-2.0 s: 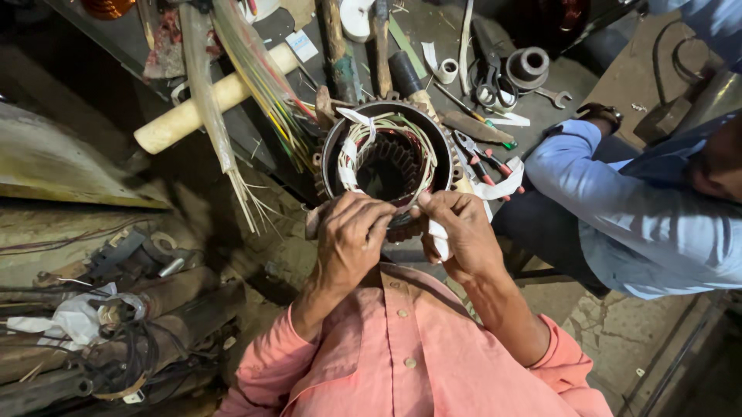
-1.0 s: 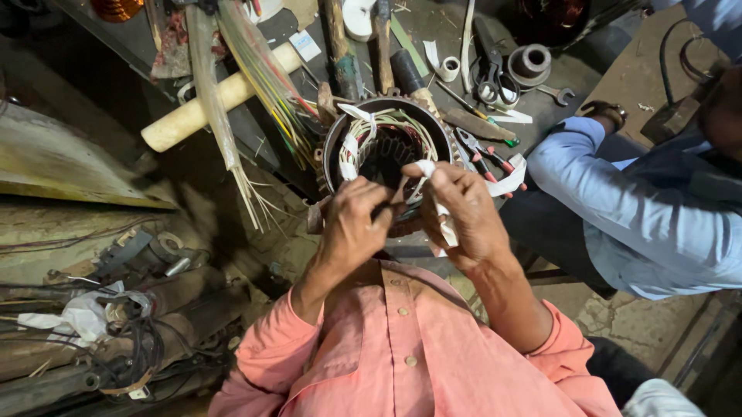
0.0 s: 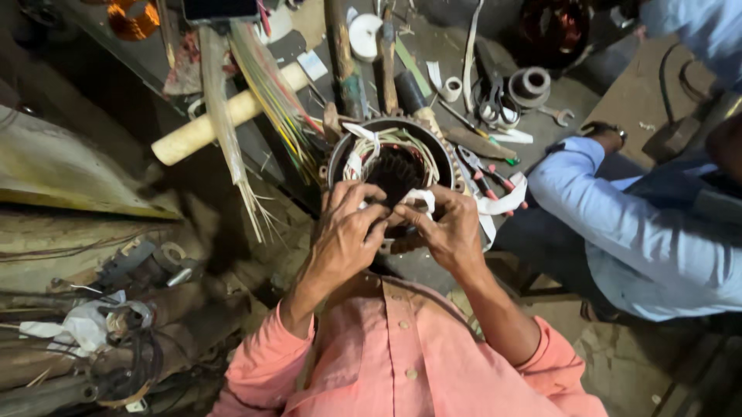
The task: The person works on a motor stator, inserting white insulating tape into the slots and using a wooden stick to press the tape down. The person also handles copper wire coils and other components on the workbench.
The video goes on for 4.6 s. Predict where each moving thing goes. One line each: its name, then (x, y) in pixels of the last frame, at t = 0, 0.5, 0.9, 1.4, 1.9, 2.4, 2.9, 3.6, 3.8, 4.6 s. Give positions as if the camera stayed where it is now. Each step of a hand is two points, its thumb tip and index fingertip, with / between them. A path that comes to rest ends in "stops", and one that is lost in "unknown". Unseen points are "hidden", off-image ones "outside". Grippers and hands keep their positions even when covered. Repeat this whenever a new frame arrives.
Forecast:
long white insulating tape strip: (424, 202) (424, 210) (443, 224) (447, 223) (443, 241) (418, 262) (449, 265) (417, 271) (415, 273) (400, 257)
left hand: (384, 224)/(385, 212) (390, 233)/(390, 218) (404, 235)/(396, 229) (408, 234)/(401, 222) (399, 233)/(407, 223) (410, 243)/(410, 232) (440, 272)/(437, 260) (371, 210)/(387, 191) (373, 228)/(383, 208) (371, 226)/(371, 218)
right hand: (400, 207)/(404, 206) (406, 218)/(409, 213) (430, 217)/(428, 210) (422, 219)/(423, 214) (420, 232)/(428, 226) (418, 286)/(434, 222) (405, 259)/(406, 239) (406, 259)/(405, 235) (400, 265)/(401, 241) (407, 245)/(393, 235)

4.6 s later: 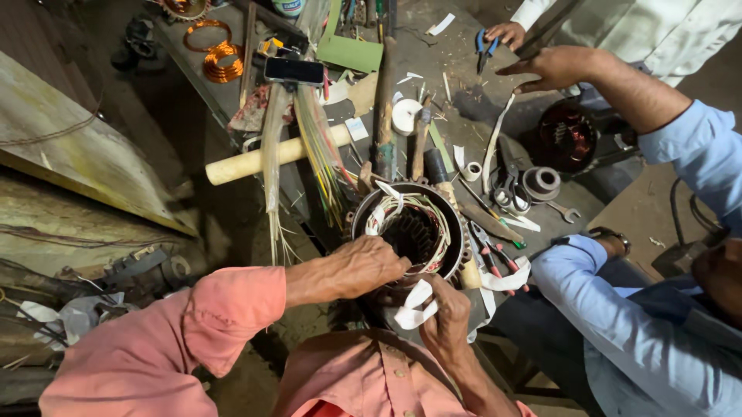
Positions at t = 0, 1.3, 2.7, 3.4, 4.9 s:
long white insulating tape strip: (415, 305) (410, 294) (391, 291) (396, 306) (445, 281)
left hand: (392, 271)/(393, 264) (396, 273)/(396, 272) (396, 267)/(400, 262) (395, 247)/(403, 238) (413, 266)/(415, 255)
right hand: (424, 294)/(413, 282) (416, 281)/(409, 291) (408, 284)/(411, 283) (402, 296)/(400, 281) (444, 261)/(441, 253)

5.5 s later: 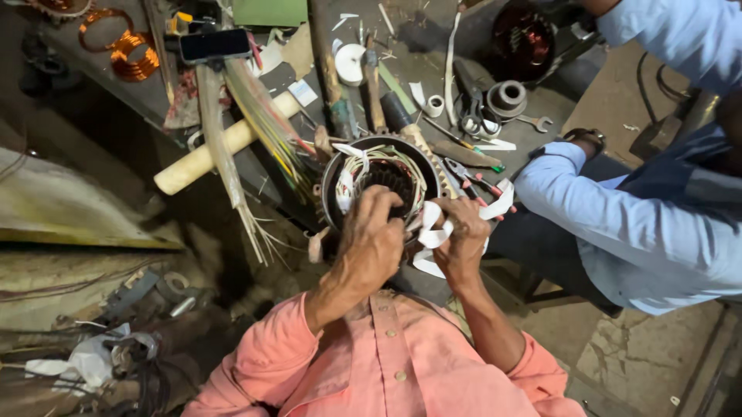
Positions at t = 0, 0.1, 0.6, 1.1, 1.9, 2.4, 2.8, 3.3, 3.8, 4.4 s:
long white insulating tape strip: (432, 229) (427, 228) (432, 222) (442, 242) (443, 257) (438, 250) (438, 233) (433, 236) (437, 239) (449, 235)
left hand: (397, 232)/(393, 229) (395, 232)/(391, 225) (407, 217)/(404, 209) (411, 210)/(412, 201) (407, 209)/(406, 202) (404, 207)/(406, 200) (406, 205)/(415, 200) (405, 216)/(411, 211) (403, 217)/(412, 213) (409, 218)/(413, 216)
right hand: (431, 213)/(433, 200) (426, 217)/(431, 201) (417, 213)/(425, 197) (446, 288)/(444, 236) (456, 181)/(462, 180) (468, 182)/(473, 179) (472, 234)/(458, 209) (443, 240)/(440, 221) (446, 258)/(446, 227) (425, 269)/(440, 233)

